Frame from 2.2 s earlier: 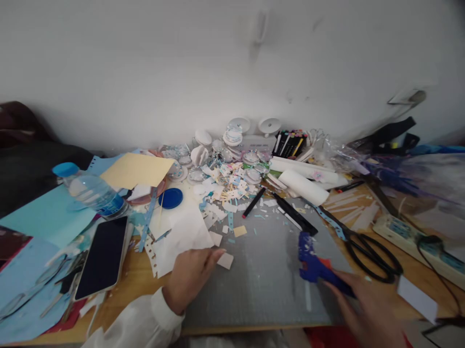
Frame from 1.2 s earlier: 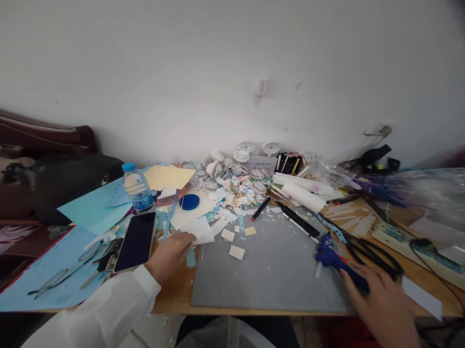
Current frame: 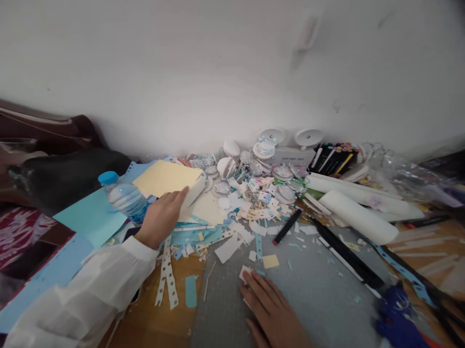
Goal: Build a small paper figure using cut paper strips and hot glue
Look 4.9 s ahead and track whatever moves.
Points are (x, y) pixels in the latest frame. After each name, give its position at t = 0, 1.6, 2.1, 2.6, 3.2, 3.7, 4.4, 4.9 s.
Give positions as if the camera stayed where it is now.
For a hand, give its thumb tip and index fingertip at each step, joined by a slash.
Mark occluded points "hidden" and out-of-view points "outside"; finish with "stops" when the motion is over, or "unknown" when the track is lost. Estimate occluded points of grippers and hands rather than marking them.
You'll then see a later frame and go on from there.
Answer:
blue hot glue gun: (403, 326) (403, 326) (403, 326) (403, 326) (403, 326) (419, 334) outside outside
squarish white paper sheet: (193, 193) (201, 216) stops
large white sheet with jagged cutouts: hidden hidden hidden (180, 234) (214, 329) (205, 330) (232, 322) (215, 339)
black utility knife: (351, 258) (351, 258) (351, 258) (351, 258) (351, 258) (351, 258) (342, 247) (366, 245)
left hand: (177, 205)/(190, 192) (180, 202)/(174, 198) unknown
right hand: (257, 316)/(238, 288) (279, 346)/(255, 343) unknown

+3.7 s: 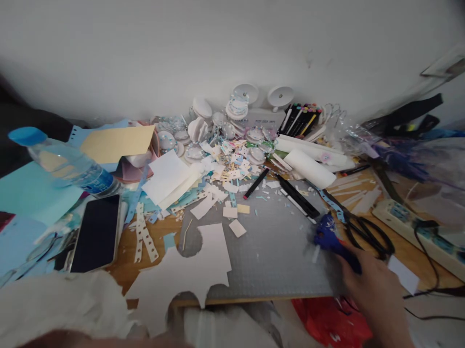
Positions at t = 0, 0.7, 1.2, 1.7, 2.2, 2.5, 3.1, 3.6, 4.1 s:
blue hot glue gun: (331, 240) (339, 246) stops
large white sheet with jagged cutouts: (185, 274) (209, 263) (195, 277) (196, 280) (195, 281) (221, 266) (168, 225) (176, 231) (173, 234)
black utility knife: (299, 198) (294, 194) (308, 189) (298, 193) (286, 199) (271, 231) (237, 259) (269, 241) (251, 258)
round white paper ornament with blue stars: hidden hidden (284, 169) (276, 182) stops
right hand: (340, 255)/(341, 245) (306, 201)/(307, 199) (308, 203)/(313, 199) unknown

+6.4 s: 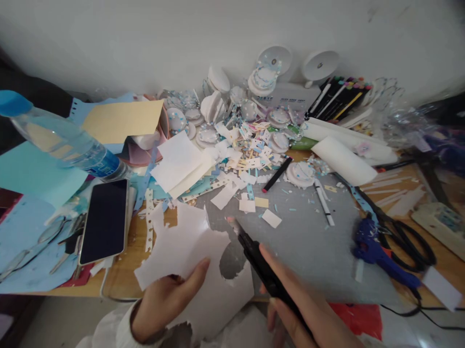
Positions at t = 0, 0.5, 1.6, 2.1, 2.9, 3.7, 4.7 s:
large white sheet with jagged cutouts: (193, 259) (193, 251) (183, 217) (190, 232) (202, 255) (201, 246) (198, 243)
black utility knife: (265, 273) (239, 248) (303, 216) (297, 205) (318, 221) (269, 251) (250, 271)
left hand: (201, 256)/(198, 260) (208, 250)/(204, 248) (185, 204)/(172, 230) unknown
right hand: (277, 302)/(263, 251) (264, 281)/(242, 237) (301, 226)/(300, 201) (282, 234)/(278, 215) (318, 229)/(322, 208) (253, 247)/(253, 220) (248, 268)/(233, 247)

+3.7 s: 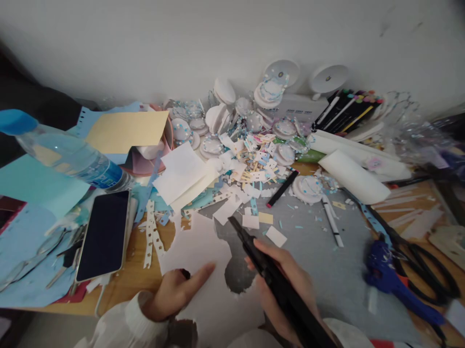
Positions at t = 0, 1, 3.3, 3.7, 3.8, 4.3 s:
black utility knife: (275, 278) (254, 299) (311, 228) stops
left hand: (213, 260)/(205, 285) (210, 263)/(209, 256) unknown
right hand: (258, 273)/(258, 243) (251, 294)/(236, 271) (287, 249)/(285, 246) (292, 255)/(285, 247) (289, 256)/(283, 249) (292, 256)/(291, 249)

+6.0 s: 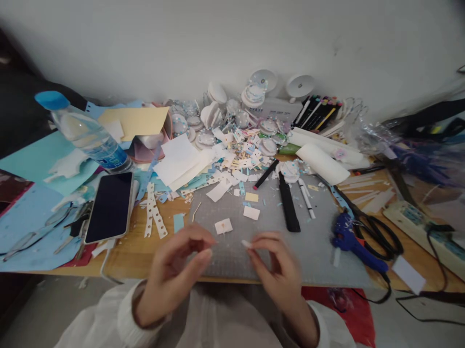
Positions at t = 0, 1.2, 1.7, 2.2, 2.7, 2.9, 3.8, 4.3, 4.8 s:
blue hot glue gun: (351, 244) (349, 241) (351, 241) (354, 245) (361, 251) (316, 261) (301, 260) (299, 270) (349, 244)
small white paper strip: (246, 244) (220, 229) (218, 221) (217, 212) (221, 233) (224, 242) (230, 250) (228, 246) (218, 216)
left hand: (205, 259)/(207, 252) (219, 233)/(220, 233) (222, 227)/(231, 226) (215, 215)/(219, 212) (219, 231)/(223, 230) (222, 242)/(225, 241) (229, 252)/(230, 248) (227, 247)/(228, 245) (218, 220)/(218, 216)
right hand: (252, 249)/(250, 248) (348, 247)/(355, 242) (354, 248)/(359, 242) unknown

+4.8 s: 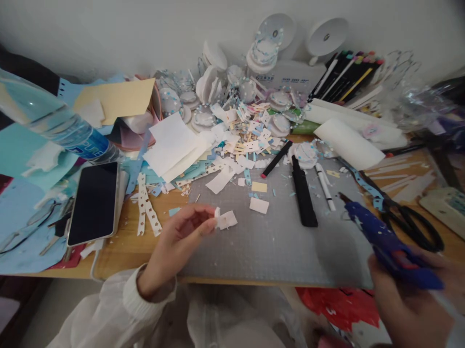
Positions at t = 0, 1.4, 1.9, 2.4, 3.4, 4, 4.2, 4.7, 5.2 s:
blue hot glue gun: (385, 246) (356, 240) stops
small white paper rectangle: (259, 205) (259, 205) (259, 205) (259, 205) (256, 206) (289, 208) (289, 207) (293, 205) hidden
small white paper strip: (217, 215) (226, 212) (226, 207) (226, 208) (226, 214) stops
left hand: (217, 220)/(217, 215) (211, 244)/(223, 227) (220, 240)/(226, 221) (222, 229)/(226, 218) (201, 229)/(218, 216) (155, 231)/(161, 215) (167, 224)/(177, 211) (170, 213)/(185, 197) (163, 192)/(171, 180)
right hand: (365, 256)/(389, 252) (328, 266)/(317, 251) (244, 237)/(232, 218) (244, 234)/(232, 217) (259, 219)/(254, 206) (288, 218)/(290, 207) (289, 212)/(286, 203) (246, 216)/(240, 209) (260, 187)/(257, 185)

